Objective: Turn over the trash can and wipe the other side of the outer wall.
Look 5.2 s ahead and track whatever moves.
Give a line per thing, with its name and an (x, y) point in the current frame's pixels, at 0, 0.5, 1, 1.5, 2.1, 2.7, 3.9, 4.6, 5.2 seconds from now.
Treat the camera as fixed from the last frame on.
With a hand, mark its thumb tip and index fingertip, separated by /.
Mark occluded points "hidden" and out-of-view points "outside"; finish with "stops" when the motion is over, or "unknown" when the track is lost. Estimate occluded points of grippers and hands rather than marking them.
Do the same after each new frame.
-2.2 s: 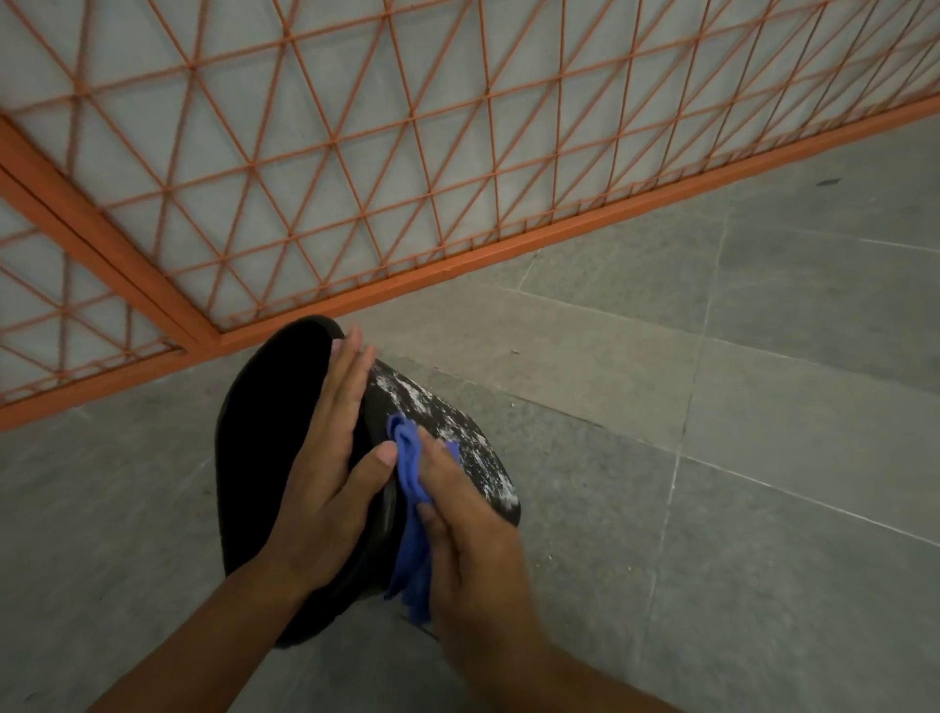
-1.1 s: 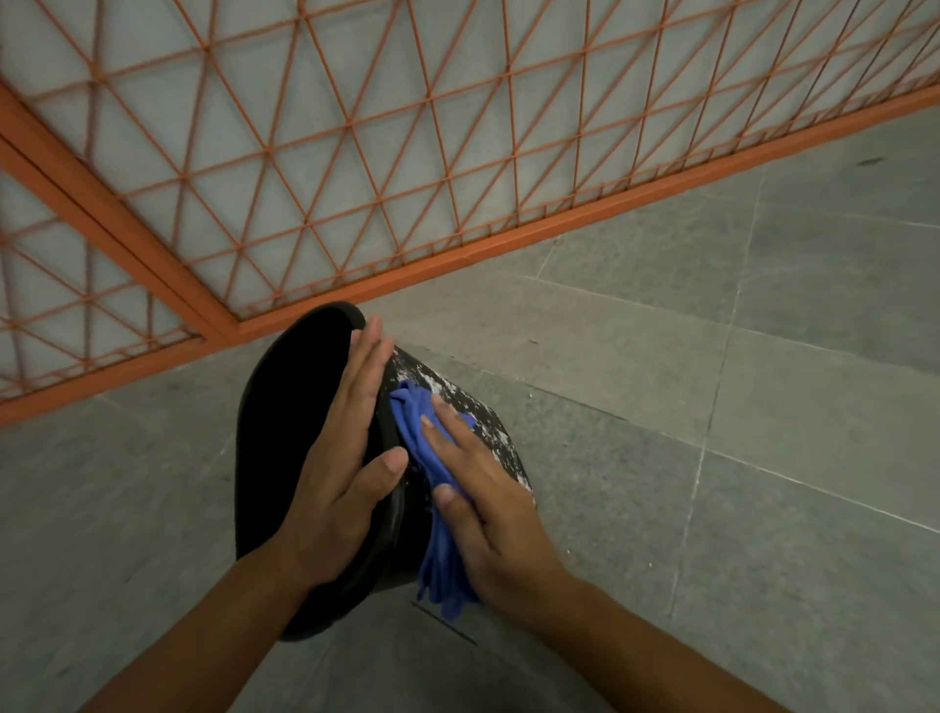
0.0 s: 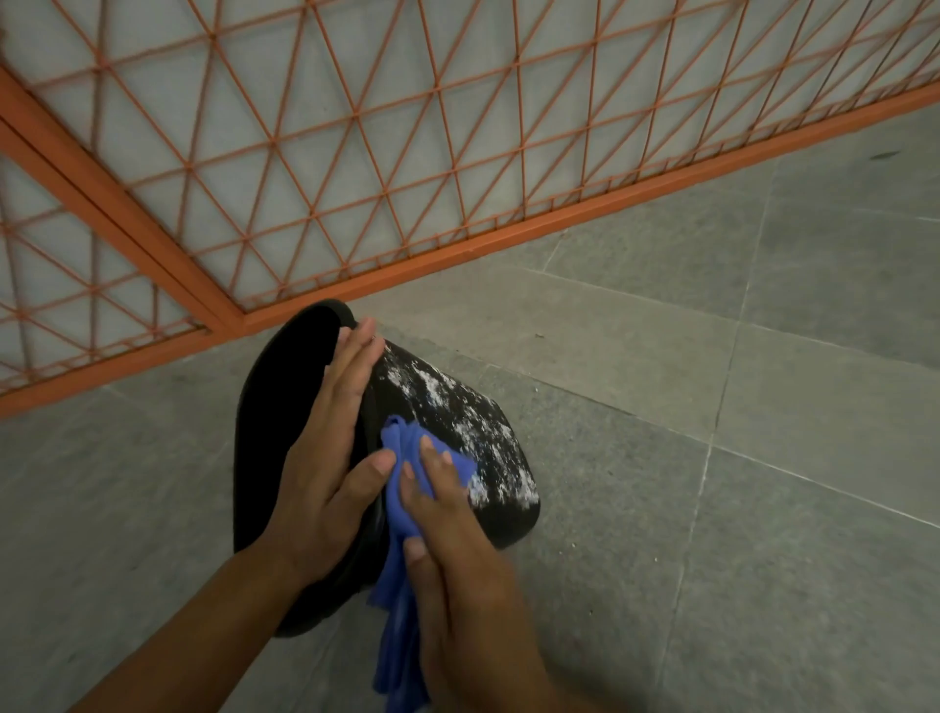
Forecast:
blue cloth: (404, 544) (431, 511) (440, 500) (446, 522) (443, 517) (428, 550) (418, 513) (432, 554) (480, 544)
left hand: (402, 417)/(382, 333) (415, 429)/(394, 340) (402, 425)/(377, 331) (420, 428)/(390, 329) (425, 423)/(389, 329) (434, 421)/(399, 327) (416, 417)/(392, 331) (399, 425)/(381, 334) (417, 435)/(394, 340)
right hand: (406, 538)/(398, 458) (442, 491)/(434, 426) (450, 471)/(443, 414) (447, 498)/(449, 433) (458, 481)/(456, 425) (440, 496)/(445, 431) (435, 469)/(425, 417) (440, 501)/(433, 445) (489, 502)/(489, 451)

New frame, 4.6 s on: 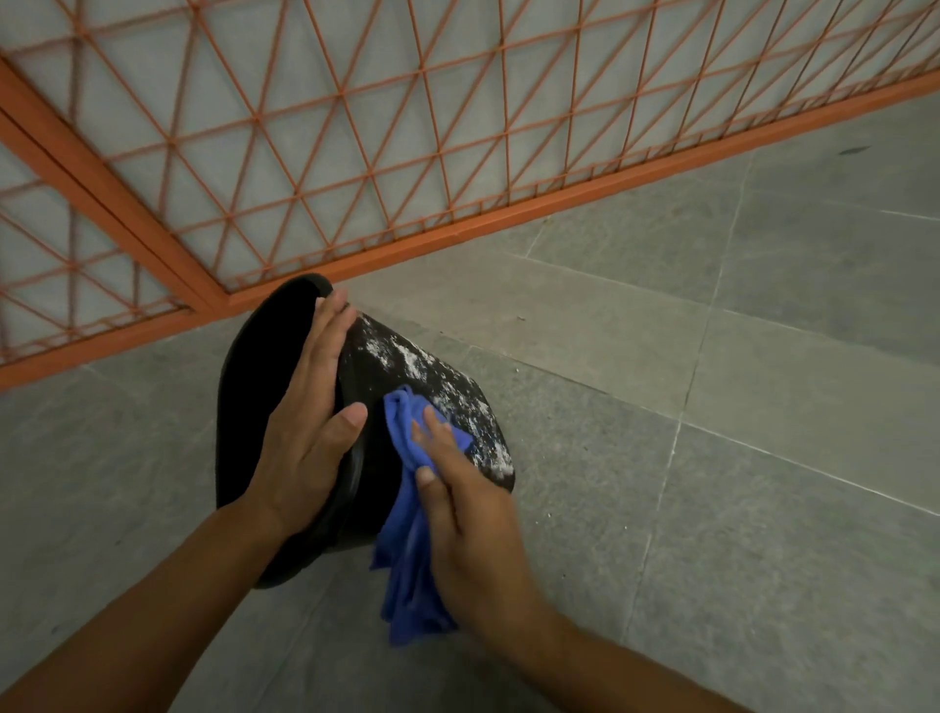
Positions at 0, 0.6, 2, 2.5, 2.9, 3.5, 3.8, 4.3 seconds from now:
blue cloth: (411, 512) (458, 507) (482, 501) (486, 502) (489, 500) (473, 498) (469, 506) (449, 496)
left hand: (380, 387)/(364, 307) (397, 396)/(377, 312) (395, 392)/(374, 312) (378, 398)/(364, 314) (373, 396)/(359, 314) (356, 388)/(347, 308) (346, 397)/(341, 312) (356, 399)/(345, 317)
right hand: (420, 463)/(414, 412) (467, 467)/(467, 420) (498, 441)/(491, 423) (501, 451)/(497, 428) (505, 446)/(494, 437) (491, 435)/(481, 419) (484, 458)/(476, 432) (470, 436)/(467, 402)

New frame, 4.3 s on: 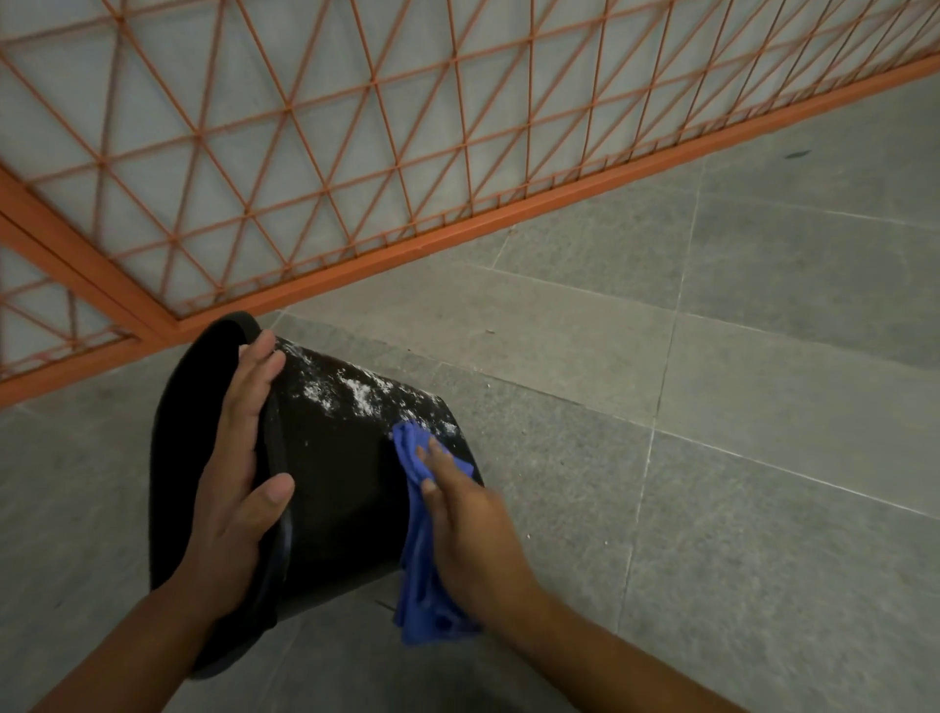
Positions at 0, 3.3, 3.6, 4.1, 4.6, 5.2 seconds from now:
black plastic trash can: (308, 488) (291, 480) (294, 477) (289, 468) (297, 464) (289, 457)
blue cloth: (421, 532) (436, 519) (495, 573) (488, 456) (311, 432) (345, 428)
left hand: (306, 448)/(296, 352) (282, 429)/(268, 344) (267, 429)/(262, 340) (289, 407)/(283, 330) (278, 402)/(260, 321) (272, 403)/(264, 328)
right hand: (441, 466)/(436, 428) (441, 475)/(454, 430) (522, 485)/(507, 486) (486, 431)/(480, 381) (284, 465)/(282, 388) (317, 419)/(315, 377)

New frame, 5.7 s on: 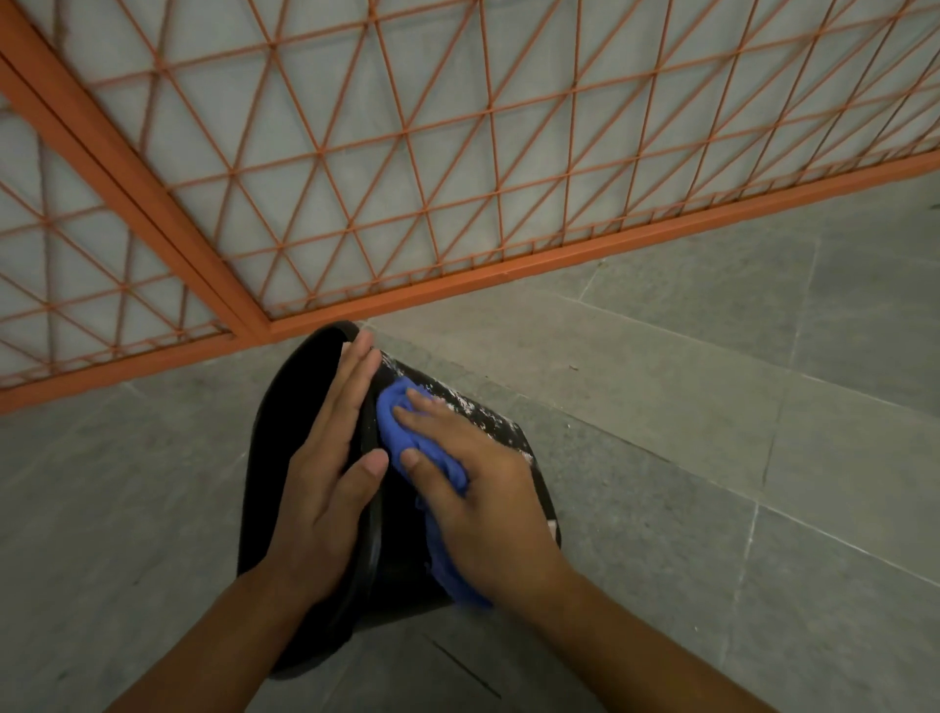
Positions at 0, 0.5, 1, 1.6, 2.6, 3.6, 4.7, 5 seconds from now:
blue cloth: (426, 473) (446, 468) (433, 495) (442, 472) (432, 504) (463, 508) (435, 504) (456, 521)
right hand: (405, 450)/(400, 401) (426, 430)/(420, 390) (414, 451)/(403, 408) (427, 425)/(416, 387) (415, 468)/(404, 424) (449, 450)/(439, 411) (428, 440)/(421, 401) (441, 458)/(429, 414)

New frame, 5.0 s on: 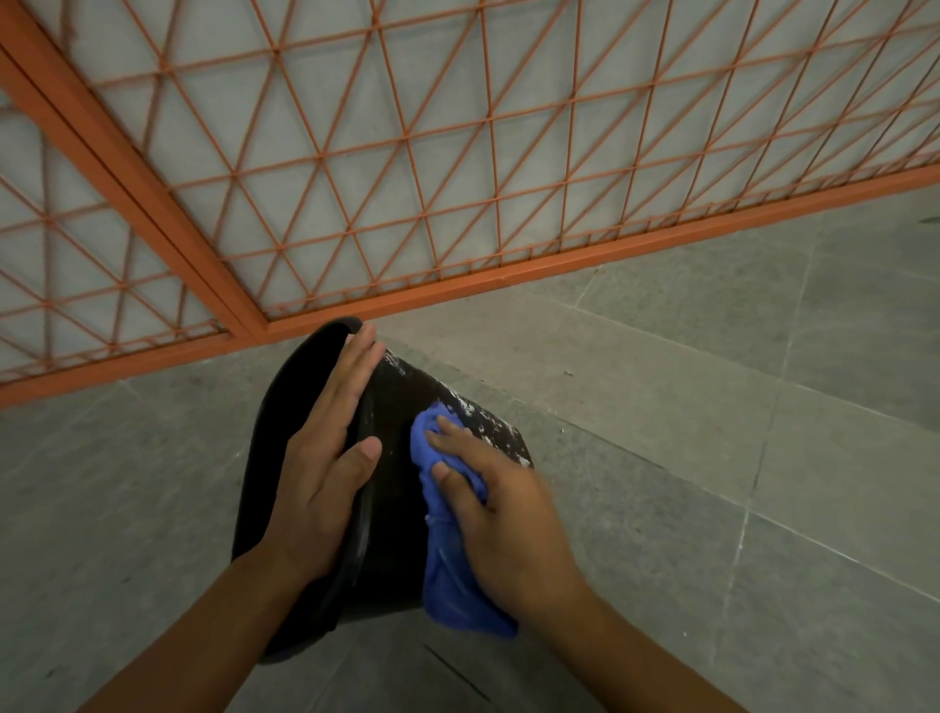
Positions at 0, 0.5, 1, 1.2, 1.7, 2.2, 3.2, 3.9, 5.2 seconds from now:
blue cloth: (448, 522) (466, 495) (477, 472) (457, 488) (470, 514) (507, 527) (502, 513) (524, 532) (448, 545)
left hand: (393, 418)/(380, 339) (393, 413)/(384, 341) (392, 413)/(384, 343) (388, 411)/(383, 340) (367, 422)/(366, 346) (386, 423)/(385, 348) (370, 415)/(373, 343) (373, 419)/(379, 343) (388, 429)/(390, 351)
right hand: (433, 459)/(423, 415) (462, 428)/(453, 398) (468, 404)/(459, 384) (447, 421)/(435, 390) (471, 452)/(462, 417) (508, 462)/(505, 432) (502, 447)/(494, 427) (522, 458)/(514, 438) (444, 498)/(434, 447)

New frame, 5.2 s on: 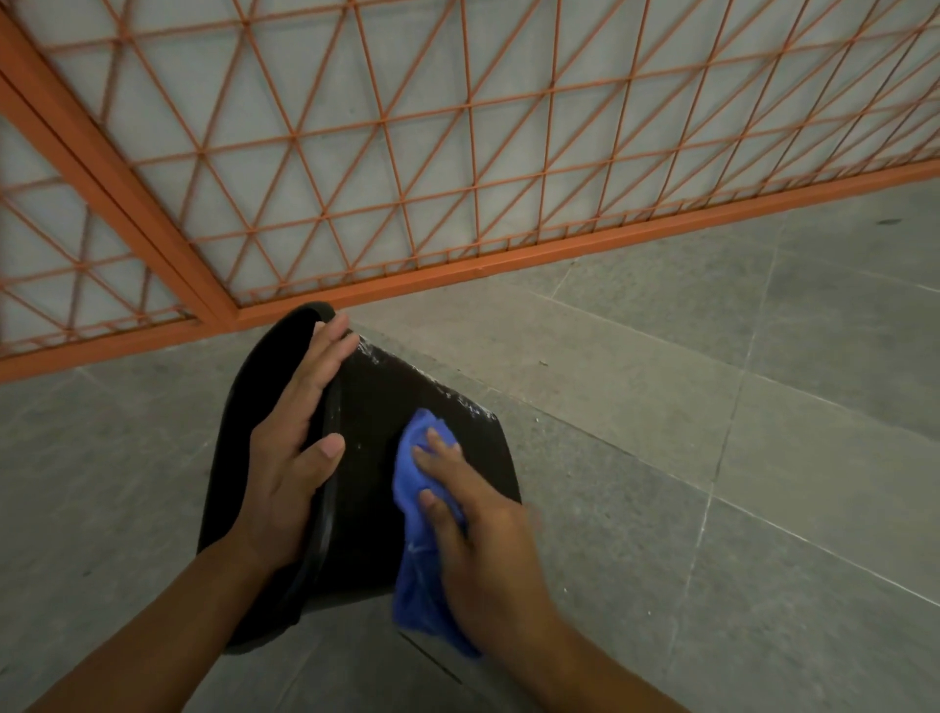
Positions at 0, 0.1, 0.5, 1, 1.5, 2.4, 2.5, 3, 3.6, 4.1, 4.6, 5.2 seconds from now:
blue cloth: (420, 529) (392, 510) (365, 495) (381, 450) (395, 442) (401, 418) (406, 436) (377, 436) (386, 406) (401, 420) (395, 415) (422, 431)
left hand: (359, 413)/(363, 336) (356, 409)/(358, 332) (345, 412)/(346, 329) (353, 405)/(343, 324) (372, 387)/(354, 306) (370, 362)/(368, 288) (368, 364)/(366, 290) (360, 362)/(356, 289) (352, 365)/(350, 292) (374, 370)/(363, 287) (372, 370)/(368, 291) (360, 366)/(353, 289)
right hand: (416, 483)/(407, 433) (395, 456)/(384, 408) (365, 438)/(355, 389) (377, 397)/(368, 354) (388, 390)/(376, 354) (403, 366)/(402, 329) (401, 394)/(402, 348) (374, 386)/(366, 344) (382, 348)/(372, 318) (388, 372)/(386, 331) (394, 363)/(382, 330) (420, 376)/(412, 343)

